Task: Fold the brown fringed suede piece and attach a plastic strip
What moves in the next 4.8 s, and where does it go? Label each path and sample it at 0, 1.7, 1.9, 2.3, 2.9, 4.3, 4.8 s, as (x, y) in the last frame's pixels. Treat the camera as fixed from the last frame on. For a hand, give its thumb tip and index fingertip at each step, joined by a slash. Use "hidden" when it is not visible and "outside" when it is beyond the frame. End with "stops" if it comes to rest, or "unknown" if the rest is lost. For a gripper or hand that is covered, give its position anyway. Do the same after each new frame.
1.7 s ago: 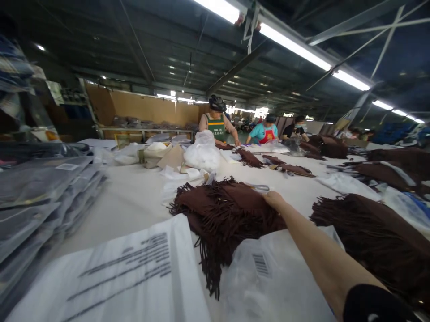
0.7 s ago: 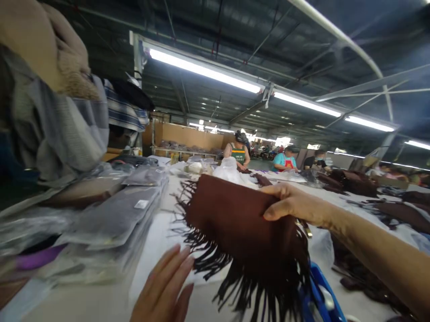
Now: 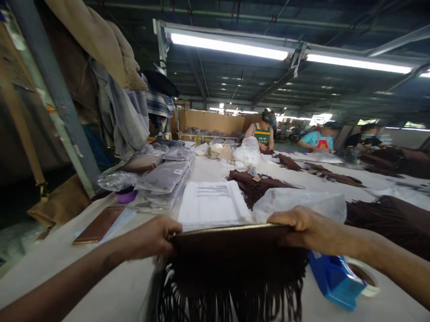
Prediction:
brown fringed suede pouch: (234, 259) (200, 263) (209, 265) (202, 266) (204, 266) (205, 263) (207, 262)
plastic-wrapped strip: hidden (145, 241) (145, 241) (100, 260) (71, 310) stops
left hand: (170, 254)/(173, 253) (216, 297)/(221, 281) (213, 294)/(222, 282) (139, 256)/(141, 257) (141, 295)/(147, 287) unknown
right hand: (279, 242)/(276, 244) (239, 261)/(236, 244) (251, 251)/(256, 236) (214, 275)/(212, 252) (214, 275)/(213, 251) (230, 278)/(225, 258) unknown

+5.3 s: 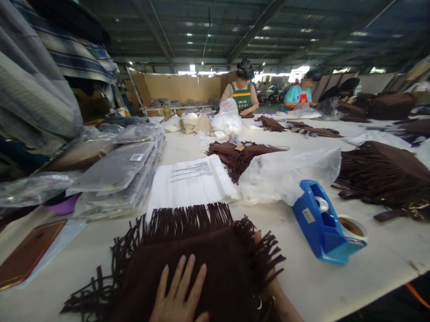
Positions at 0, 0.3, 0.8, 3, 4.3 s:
brown fringed suede pouch: (185, 273) (181, 276) (170, 276) (185, 264) (181, 221)
left hand: (202, 301)/(207, 273) (178, 293)/(182, 266) outside/(92, 307) (186, 292)/(169, 249) (168, 213)/(180, 223)
right hand: (224, 251)/(224, 236) (195, 263)/(206, 236) (194, 271)/(192, 248) unknown

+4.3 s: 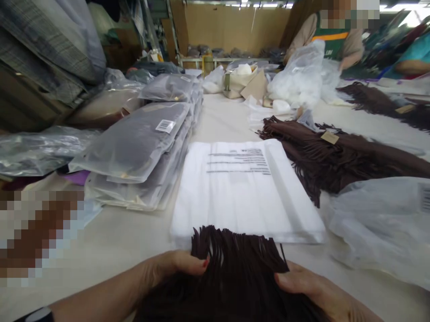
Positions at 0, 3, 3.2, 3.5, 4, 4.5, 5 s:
brown fringed suede pouch: (232, 291) outside outside outside outside outside outside
right hand: (280, 283)/(242, 270) outside outside outside unknown

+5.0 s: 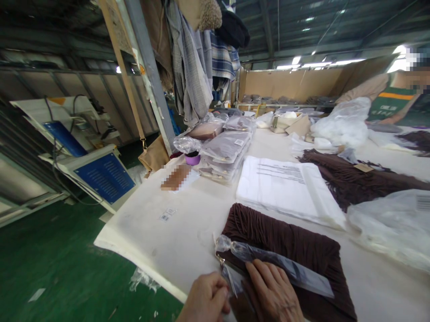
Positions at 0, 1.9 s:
left hand: (230, 290)/(231, 302) (220, 300)/(234, 294)
right hand: (254, 281)/(245, 265) (263, 264)/(249, 260)

